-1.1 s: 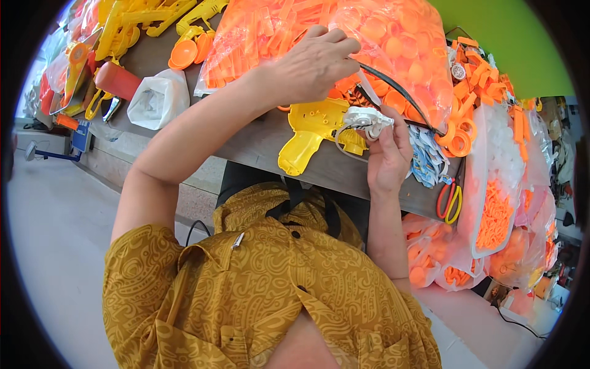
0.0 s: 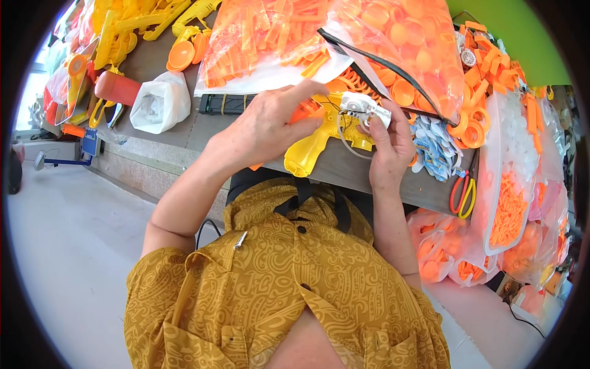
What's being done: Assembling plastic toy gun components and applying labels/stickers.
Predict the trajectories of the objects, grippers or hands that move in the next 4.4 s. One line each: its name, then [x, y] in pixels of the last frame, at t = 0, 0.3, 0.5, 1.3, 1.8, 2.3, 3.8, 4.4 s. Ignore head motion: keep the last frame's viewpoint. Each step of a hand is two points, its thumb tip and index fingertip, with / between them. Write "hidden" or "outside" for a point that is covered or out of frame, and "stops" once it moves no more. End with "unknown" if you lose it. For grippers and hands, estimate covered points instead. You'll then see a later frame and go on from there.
white motor mechanism with tube: [366, 110] [364, 109] [364, 109] [369, 109] [369, 109] [364, 111] [356, 110] [350, 104]
orange plastic grip insert: [302, 113] [308, 112] [313, 110] [319, 135] [318, 135] [315, 138] [288, 174] [288, 174]
left hand: [316, 122]/[321, 97] [316, 120]/[315, 100] [319, 117]/[314, 100] [324, 119]/[327, 95] [316, 117]/[328, 94] [307, 117]/[318, 96] [332, 112]/[329, 104] [330, 128]/[331, 123]

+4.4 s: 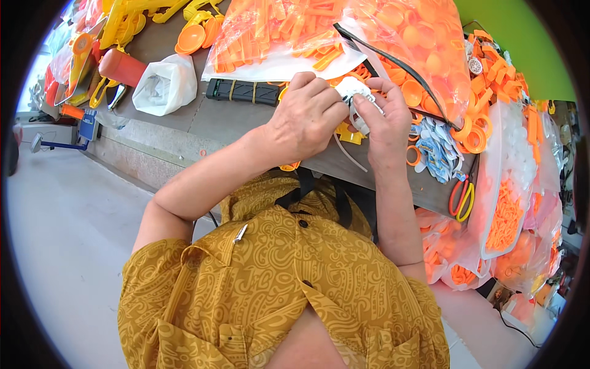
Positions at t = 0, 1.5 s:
orange plastic grip insert: [290, 166] [303, 133]
left hand: [337, 120]/[338, 115] [327, 104]/[348, 75]
right hand: [359, 95]/[366, 81] [346, 134]/[368, 74]

